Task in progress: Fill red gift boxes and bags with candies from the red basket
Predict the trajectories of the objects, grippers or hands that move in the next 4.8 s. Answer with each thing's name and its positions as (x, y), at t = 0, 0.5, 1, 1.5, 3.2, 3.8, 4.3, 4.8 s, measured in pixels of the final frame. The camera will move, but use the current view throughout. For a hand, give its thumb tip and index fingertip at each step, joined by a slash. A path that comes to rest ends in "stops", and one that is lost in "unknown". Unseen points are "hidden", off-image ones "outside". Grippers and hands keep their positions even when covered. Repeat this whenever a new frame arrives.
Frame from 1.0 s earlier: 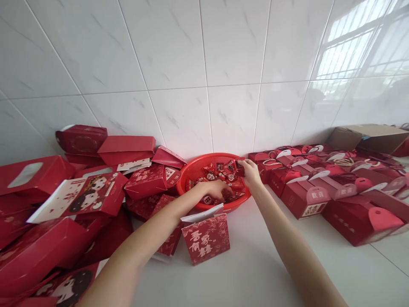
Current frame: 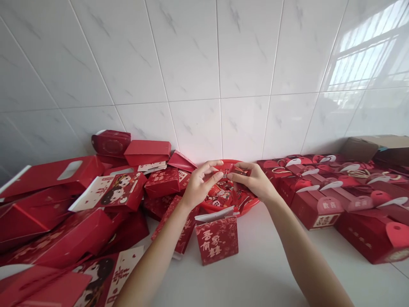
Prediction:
red floral gift bag: (217, 238) (220, 237) (222, 236) (221, 236) (234, 247) (223, 232) (229, 240) (236, 257)
handful of red wrapped candies: (237, 177) (248, 201) (239, 208) (232, 205) (226, 198) hidden hidden hidden
left hand: (224, 172)/(223, 164) (208, 222)/(215, 225) (207, 219)/(216, 213) (207, 229)/(216, 211) (214, 276)/(230, 249) (209, 229)/(223, 211) (210, 256)/(227, 230) (211, 276)/(235, 258)
right hand: (224, 175)/(234, 180) (233, 190)/(248, 196) (228, 202)/(238, 206) (221, 199)/(229, 205) (214, 195)/(219, 198) (221, 171)/(228, 185) (225, 172)/(232, 181) (225, 182)/(227, 187)

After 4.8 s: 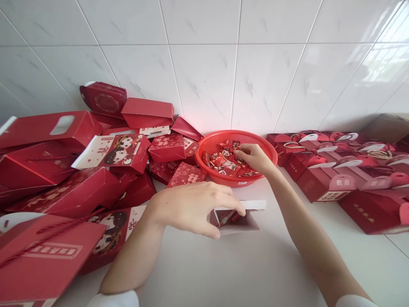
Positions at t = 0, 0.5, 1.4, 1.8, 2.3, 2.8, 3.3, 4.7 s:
red floral gift bag: (238, 219) (233, 206) (235, 212) (231, 202) (226, 202) (225, 196) (228, 179) (230, 176)
left hand: (220, 235)/(244, 222) (220, 221)/(239, 198) (216, 233)/(241, 214) (219, 218)/(236, 192) (217, 204)/(234, 178) (214, 175)/(229, 173) (216, 152)/(220, 131) (220, 149)/(221, 148)
right hand: (234, 151)/(236, 157) (244, 144)/(243, 140) (238, 178)/(230, 176) (240, 149)/(237, 138) (234, 176)/(224, 179) (238, 177)/(232, 154) (240, 156)/(244, 160) (242, 146)/(241, 155)

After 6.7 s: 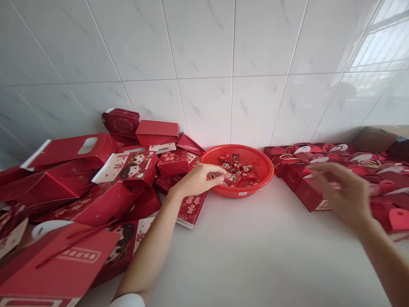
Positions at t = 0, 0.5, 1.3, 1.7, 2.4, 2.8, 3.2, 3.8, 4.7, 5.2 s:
red floral gift bag: (191, 206) (187, 203) (205, 229) (220, 202) (216, 203) (220, 206) (224, 211) stops
left hand: (224, 178)/(228, 176) (190, 187)/(188, 181) (196, 213)/(202, 214) (215, 192)/(226, 175) (219, 186)/(207, 194) (224, 183)/(212, 190) (225, 168)/(224, 177) (224, 188)/(232, 181) (232, 183)/(230, 185) (234, 189)/(239, 183)
right hand: (314, 172)/(310, 170) (224, 219)/(219, 219) (221, 209)/(213, 196) (233, 206)/(242, 209) (238, 210)/(235, 214) (236, 179)/(232, 172) (234, 188)/(221, 177) (236, 189)/(231, 178) (234, 174)/(236, 176) (240, 157)/(241, 163)

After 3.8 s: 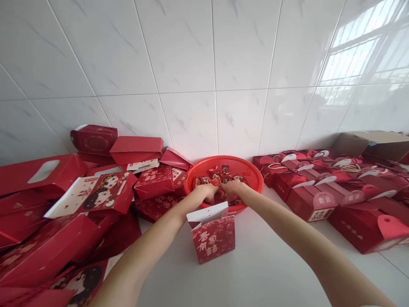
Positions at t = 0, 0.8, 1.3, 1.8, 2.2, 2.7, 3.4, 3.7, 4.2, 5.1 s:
handful of red wrapped candies: hidden hidden (233, 177) (233, 182) (232, 180) (231, 182) (231, 188) (232, 179) (236, 169) (227, 174)
left hand: (214, 206)/(222, 197) (222, 199)/(221, 201) (225, 207)/(230, 199) unknown
right hand: (228, 206)/(222, 194) (224, 189)/(226, 191) (229, 170)/(231, 177) (232, 176)/(230, 179) (235, 180)/(229, 179) (232, 189)/(232, 188) (237, 200)/(232, 195) (233, 182)/(231, 182) (231, 164)/(231, 166) (223, 172)/(224, 172)

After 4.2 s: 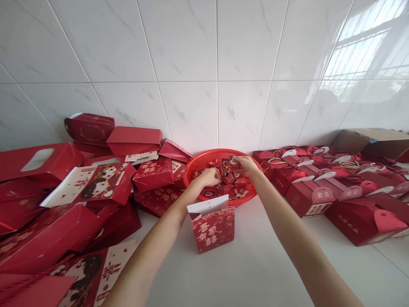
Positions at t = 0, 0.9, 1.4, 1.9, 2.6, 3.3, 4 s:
handful of red wrapped candies: (236, 163) (227, 168) (237, 164) (238, 162) (237, 163) stops
left hand: (218, 182)/(219, 185) (217, 165)/(224, 163) (217, 180)/(220, 178) (215, 185)/(223, 180) (223, 182)/(218, 182) (220, 173)/(219, 168) (226, 180)/(228, 176)
right hand: (231, 158)/(231, 160) (223, 165)/(224, 165) (232, 157)/(233, 156) stops

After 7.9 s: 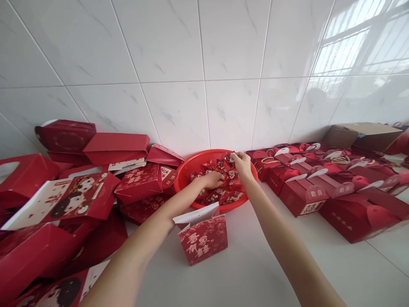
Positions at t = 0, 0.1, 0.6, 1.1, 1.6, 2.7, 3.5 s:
handful of red wrapped candies: (231, 161) (231, 161) (234, 165) (219, 180) (237, 207) (201, 212) (194, 207)
left hand: (221, 184)/(219, 186) (221, 182)/(218, 185) (218, 162)/(220, 162) (208, 177)/(208, 171) (191, 221)/(199, 224) (188, 247)/(202, 218) (189, 242)/(195, 219)
right hand: (231, 154)/(231, 158) (231, 154)/(231, 158) (229, 153)/(230, 157) (213, 170)/(216, 173) (226, 191)/(226, 192) (197, 201)/(201, 210) (189, 203)/(193, 208)

